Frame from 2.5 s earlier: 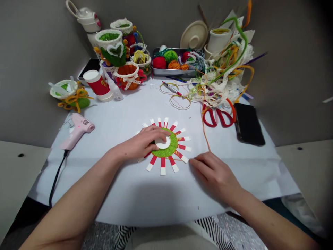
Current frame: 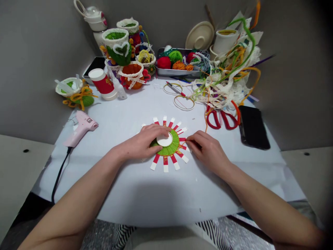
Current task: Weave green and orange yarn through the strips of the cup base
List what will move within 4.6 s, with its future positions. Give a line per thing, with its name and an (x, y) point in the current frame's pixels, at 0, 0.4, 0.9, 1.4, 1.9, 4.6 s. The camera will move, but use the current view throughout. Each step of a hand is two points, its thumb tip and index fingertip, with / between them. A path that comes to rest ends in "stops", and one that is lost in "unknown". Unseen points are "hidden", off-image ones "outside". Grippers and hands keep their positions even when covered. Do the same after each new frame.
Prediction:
paper cup base with strips and green weaving: (165, 141) (166, 140) (167, 141) (167, 141) (167, 141) (176, 146)
orange yarn strand: (206, 131) (206, 130) (211, 141) (212, 146) (211, 145) (172, 124)
left hand: (162, 146)/(169, 140) (169, 148)/(171, 134) (163, 144)/(172, 139) stops
right hand: (189, 141)/(187, 144) (189, 141)/(186, 144) (196, 156)/(187, 158) (200, 165)/(191, 165) (200, 165)/(191, 162) (176, 123)/(172, 128)

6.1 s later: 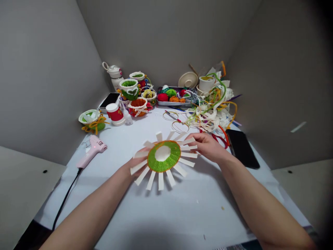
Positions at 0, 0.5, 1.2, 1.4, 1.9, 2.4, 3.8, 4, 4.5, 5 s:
orange yarn strand: (186, 141) (182, 151) (181, 159) (180, 163) (194, 153) (198, 164) (196, 158) (196, 162) (198, 158) (199, 153)
left hand: (159, 149)/(166, 144) (160, 161)/(175, 158) (163, 160)/(174, 155) (161, 160)/(171, 158) (160, 161)/(171, 160) (159, 161)/(171, 162) (159, 161)/(169, 157) (160, 162)/(169, 158) (160, 162)/(167, 160) (163, 164)/(167, 158)
right hand: (184, 143)/(184, 146) (183, 148)/(183, 152) (183, 157)/(183, 160) (183, 161)/(180, 165) (187, 170)/(182, 175) (187, 183)/(187, 189) (183, 172)/(178, 175) (184, 181)/(184, 188) (184, 173)/(183, 178) (180, 162)/(181, 166)

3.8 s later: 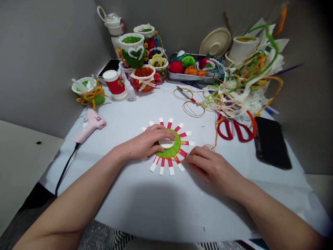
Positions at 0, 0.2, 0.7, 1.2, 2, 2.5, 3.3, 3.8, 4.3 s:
orange yarn strand: (210, 147) (209, 152) (212, 148) (214, 141) (211, 148) (209, 151) (209, 150) (209, 150) (214, 153)
right hand: (190, 162)/(183, 164) (190, 172)/(189, 178) (191, 162)/(189, 167) (187, 149)/(188, 154) (187, 165)/(183, 169) (187, 169)/(185, 175) (187, 165)/(185, 169) (187, 166)/(184, 171) (194, 165)/(194, 173)

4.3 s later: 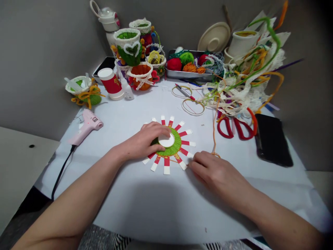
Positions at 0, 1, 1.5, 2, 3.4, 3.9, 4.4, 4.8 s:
orange yarn strand: (214, 152) (222, 145) (213, 151) (217, 148) (214, 151) (217, 148) (222, 145) (222, 146)
left hand: (165, 147)/(169, 140) (168, 148)/(172, 133) (162, 145)/(171, 137) (160, 146)/(171, 138) (161, 147)/(172, 138) (161, 147)/(171, 139) (162, 149)/(171, 140) (169, 150)/(172, 135)
right hand: (194, 165)/(194, 173) (188, 151)/(186, 154) (189, 169)/(186, 174) (192, 160)/(189, 164) (190, 169)/(189, 175) (194, 162)/(192, 167) (188, 147)/(187, 150) (188, 147)/(187, 151)

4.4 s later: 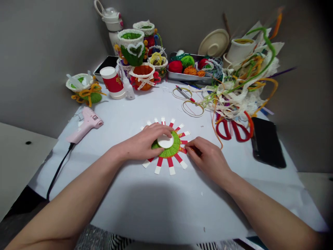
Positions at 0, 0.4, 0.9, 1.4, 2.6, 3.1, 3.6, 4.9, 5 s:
orange yarn strand: (221, 146) (222, 147) (218, 146) (215, 154) (193, 152) (214, 152) (213, 142) (211, 150) (211, 152)
left hand: (162, 148)/(172, 140) (169, 150)/(173, 135) (161, 145)/(174, 138) (160, 145)/(172, 139) (164, 145)/(173, 135) (161, 145)/(171, 138) stops
right hand: (188, 147)/(187, 150) (188, 148)/(187, 151) (191, 158)/(186, 161) (195, 170)/(192, 177) (191, 150)/(185, 151) (192, 170)/(191, 177) (192, 155)/(190, 159) (194, 168)/(189, 176) (194, 171)/(192, 179)

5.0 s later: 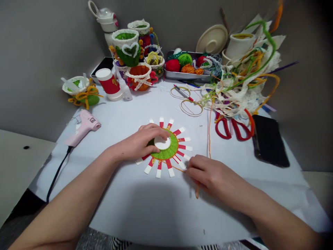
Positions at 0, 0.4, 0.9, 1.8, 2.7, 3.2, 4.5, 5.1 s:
orange yarn strand: (210, 153) (210, 146) (192, 157) (207, 156) (186, 154) (188, 159) (195, 151) (194, 154)
left hand: (158, 147)/(169, 142) (159, 147)/(167, 142) (159, 149)/(167, 145) (160, 147)/(169, 141) (161, 148)/(168, 143) (163, 147)/(171, 134) (162, 150)/(173, 141) (165, 150)/(173, 137)
right hand: (192, 172)/(190, 181) (195, 164)/(193, 170) (190, 149)/(187, 154) (188, 174)/(189, 182) (188, 150)/(184, 152) (191, 152)/(185, 154) (186, 147)/(184, 152) (187, 152)/(184, 155)

